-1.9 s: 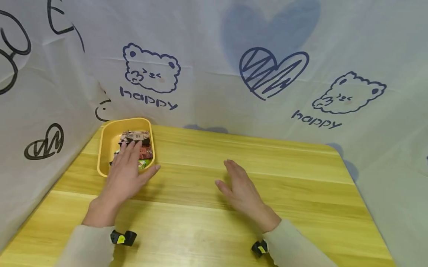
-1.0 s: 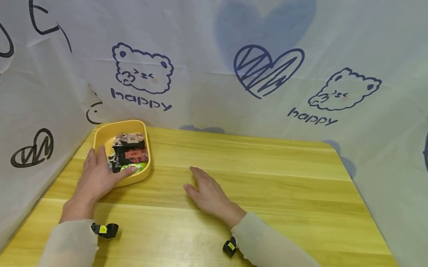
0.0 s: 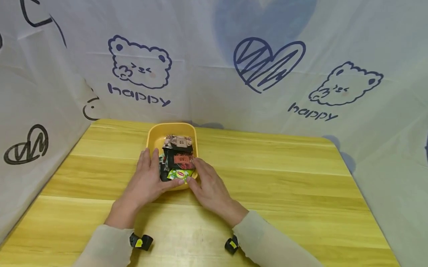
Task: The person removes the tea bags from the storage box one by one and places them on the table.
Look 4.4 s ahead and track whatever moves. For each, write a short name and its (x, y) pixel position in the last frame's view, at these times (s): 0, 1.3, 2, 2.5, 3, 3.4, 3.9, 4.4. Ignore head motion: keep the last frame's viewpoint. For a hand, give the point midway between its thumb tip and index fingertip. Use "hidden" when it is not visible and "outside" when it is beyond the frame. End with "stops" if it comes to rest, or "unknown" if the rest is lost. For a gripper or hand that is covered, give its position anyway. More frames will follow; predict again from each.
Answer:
yellow plastic storage box: (172, 155) (173, 156) (176, 158) (177, 159) stops
beige and black tea bag: (179, 142) (179, 142) (179, 142) (179, 142) (175, 145) (173, 146) (177, 140) (218, 145)
right hand: (191, 166) (194, 169) (193, 150) (189, 139) (183, 151) (182, 150) (185, 140) (220, 145)

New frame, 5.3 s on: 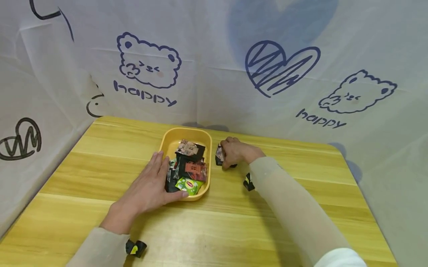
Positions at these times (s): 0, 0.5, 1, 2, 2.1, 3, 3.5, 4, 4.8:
beige and black tea bag: (221, 155) (230, 153) stops
beige and black tea bag: (191, 150) (191, 150) (184, 148) (182, 154) (182, 153) (182, 154) (183, 151) (195, 144) (240, 147)
right hand: (220, 154) (218, 138) (187, 141) (183, 156) (184, 157) (184, 157) (185, 151) (194, 144) (237, 148)

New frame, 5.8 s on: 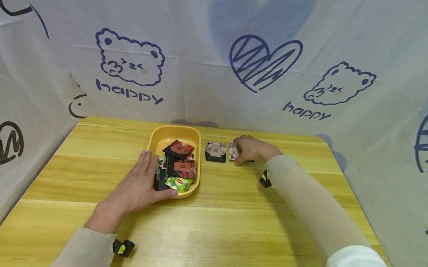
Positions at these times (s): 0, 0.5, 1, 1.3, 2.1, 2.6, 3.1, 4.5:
red and black tea bag: (179, 149) (179, 149) (179, 149) (179, 149) (172, 149) (169, 151) (169, 155) (179, 145)
right hand: (231, 151) (230, 151) (229, 149) (219, 137) (174, 144) (171, 152) (171, 152) (178, 144)

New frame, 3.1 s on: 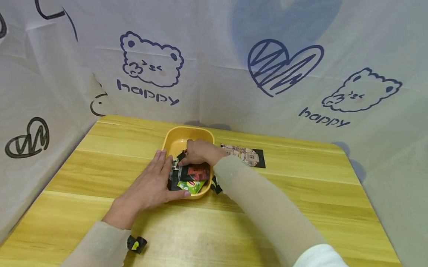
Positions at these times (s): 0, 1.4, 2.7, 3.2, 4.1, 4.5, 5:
red and black tea bag: (183, 156) (194, 146) (275, 151) (275, 157) (273, 158) (280, 159) (280, 159)
right hand: (184, 153) (192, 145) (267, 151) (267, 155) (265, 157) (251, 144) (204, 149)

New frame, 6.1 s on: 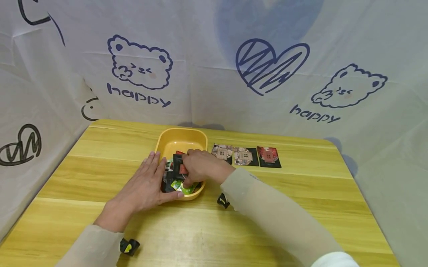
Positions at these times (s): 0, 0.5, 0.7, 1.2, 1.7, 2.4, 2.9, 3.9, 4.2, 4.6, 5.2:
red and black tea bag: (181, 168) (181, 164) (185, 160) (202, 154) (236, 152) (284, 150) (290, 156) (288, 159) stops
right hand: (184, 171) (184, 166) (186, 161) (201, 154) (232, 152) (279, 151) (285, 156) (283, 159) (283, 159) (285, 160) (283, 153)

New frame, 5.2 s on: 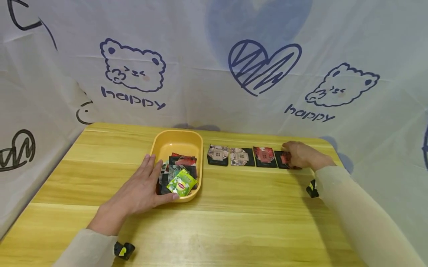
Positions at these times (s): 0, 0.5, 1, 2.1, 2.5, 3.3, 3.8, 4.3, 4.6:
green Lipton tea bag: (182, 183) (182, 183) (182, 183) (173, 185) (175, 183) (179, 171) (213, 159) (261, 157) (285, 158)
right hand: (279, 153) (239, 146) (185, 167) (175, 176) (177, 176) (179, 168) (210, 157) (255, 155) (279, 156)

